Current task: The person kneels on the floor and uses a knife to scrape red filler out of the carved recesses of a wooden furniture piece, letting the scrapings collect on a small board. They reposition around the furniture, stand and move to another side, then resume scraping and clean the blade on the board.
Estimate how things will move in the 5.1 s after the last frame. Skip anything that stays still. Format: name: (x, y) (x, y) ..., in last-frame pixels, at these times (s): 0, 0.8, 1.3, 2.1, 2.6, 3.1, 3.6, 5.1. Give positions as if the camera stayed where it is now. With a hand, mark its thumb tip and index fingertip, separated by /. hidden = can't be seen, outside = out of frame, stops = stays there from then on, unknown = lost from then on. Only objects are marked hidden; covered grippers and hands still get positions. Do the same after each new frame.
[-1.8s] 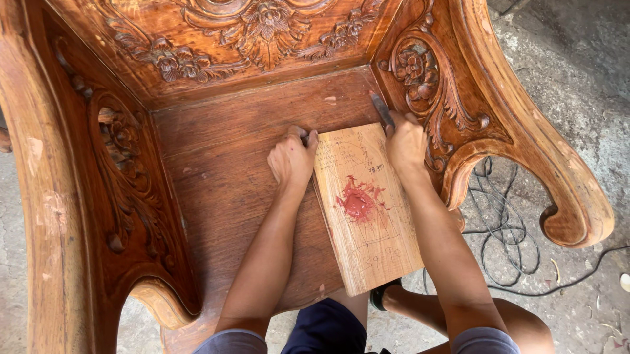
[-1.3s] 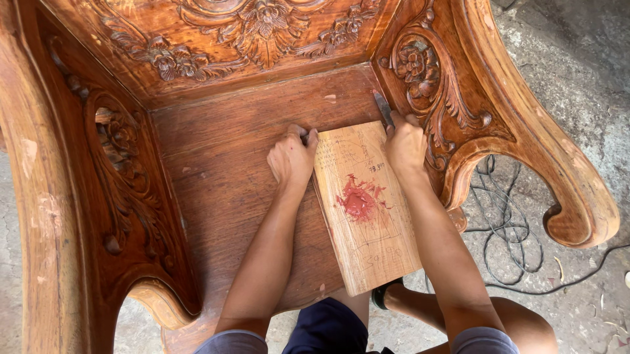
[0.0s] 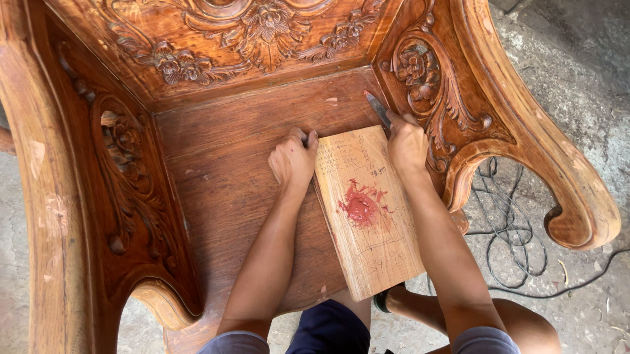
small knife with dark handle: (384, 116) (397, 55) (408, 10) (398, 10) outside (396, 0) (393, 2) (389, 6)
right hand: (396, 127)/(388, 113) (399, 80)/(405, 57) (398, 27)/outside (388, 24)/outside (383, 27)/outside (383, 28)/outside (385, 30)/outside (387, 37)/outside

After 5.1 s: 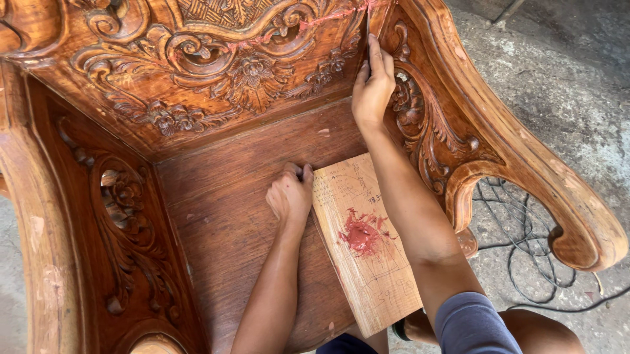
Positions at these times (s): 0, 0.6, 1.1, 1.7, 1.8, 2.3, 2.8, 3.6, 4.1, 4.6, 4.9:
small knife with dark handle: (368, 41) (373, 50) (375, 41) (369, 45) (367, 50) (391, 183) (418, 253) (449, 274) (495, 284) (491, 286) (487, 294)
left hand: (309, 166)/(299, 175) (309, 167)/(299, 175) (309, 166)/(300, 175) (308, 166)/(299, 174) (309, 166)/(299, 175) (309, 167)/(299, 175) (309, 168)/(297, 176) (309, 167)/(300, 176) (308, 166)/(298, 175) (301, 163)/(289, 172) (296, 163)/(288, 172)
right hand: (370, 68)/(374, 33) (376, 70)/(377, 39) (385, 67)/(380, 34) (380, 74)/(376, 41) (377, 76)/(372, 45) (399, 194)/(393, 180) (435, 270)/(425, 252) (470, 301)/(449, 267) (502, 297)/(497, 277) (486, 283)/(497, 278) (490, 259)/(500, 252)

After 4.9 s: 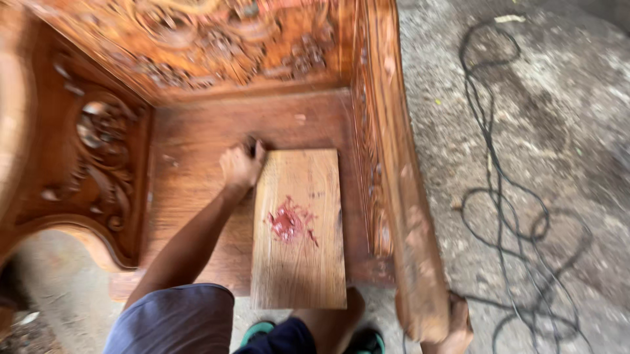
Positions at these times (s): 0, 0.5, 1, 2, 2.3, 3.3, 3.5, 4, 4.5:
small knife with dark handle: (386, 328) (361, 334) (333, 340) (283, 272) (302, 307) (513, 81) (559, 46) (496, 60) (537, 61)
left hand: (261, 141)/(255, 147) (258, 136)/(254, 140) (269, 315)/(259, 274) (261, 322)/(268, 278) (265, 335)/(270, 282) (386, 67)/(341, 51) (386, 71)/(342, 54) (388, 71)/(346, 53) (392, 62)/(345, 53)
right hand: (428, 302)/(443, 299) (382, 302)/(388, 302) (333, 348)/(336, 333) (281, 275)/(284, 260) (303, 327)/(305, 317) (525, 90)/(521, 83) (559, 52)/(556, 43) (511, 60)/(498, 57) (551, 63)/(536, 56)

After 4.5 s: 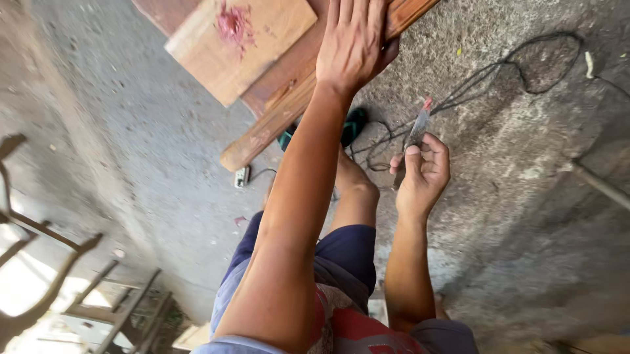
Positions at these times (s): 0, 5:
small knife with dark handle: (413, 141) outside
right hand: (411, 149)/(418, 138) outside

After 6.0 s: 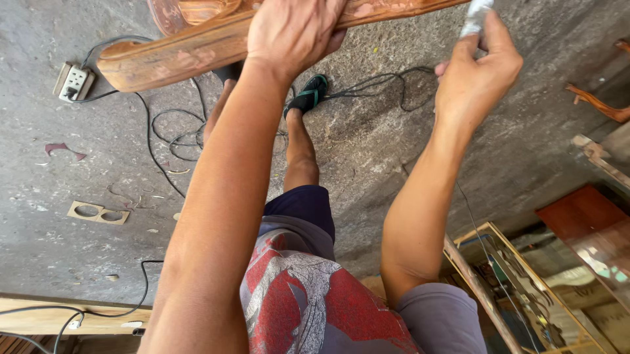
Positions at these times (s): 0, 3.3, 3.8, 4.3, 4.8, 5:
small knife with dark handle: (471, 28) (507, 1) outside (494, 16) (426, 44) (418, 13)
right hand: (472, 40)/(491, 11) (508, 38)/outside (514, 37)/outside (499, 46)/(503, 9) (424, 57)/(450, 22) (410, 18)/(435, 2)

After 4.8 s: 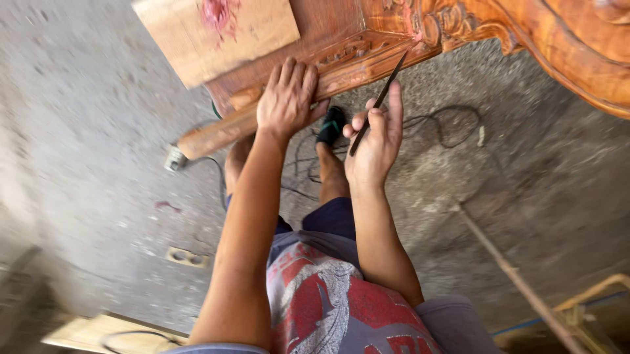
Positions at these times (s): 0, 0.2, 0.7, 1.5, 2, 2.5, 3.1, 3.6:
small knife with dark handle: (379, 101) (365, 84) (369, 57) (361, 54) (357, 53) (411, 95) (436, 61) (395, 80)
left hand: (325, 104)/(310, 66) (319, 103)/(305, 66) (266, 118)/(271, 83) (269, 117)/(274, 82) (268, 120)/(272, 88) (271, 119)/(275, 88) (275, 115)/(278, 85) (280, 112)/(279, 82)
right hand: (375, 111)/(397, 83) (355, 90)/(380, 73) (345, 55)/(378, 59) (350, 47)/(384, 50) (347, 49)/(379, 43) (410, 118)/(412, 98) (457, 90)/(443, 69) (419, 97)/(407, 85)

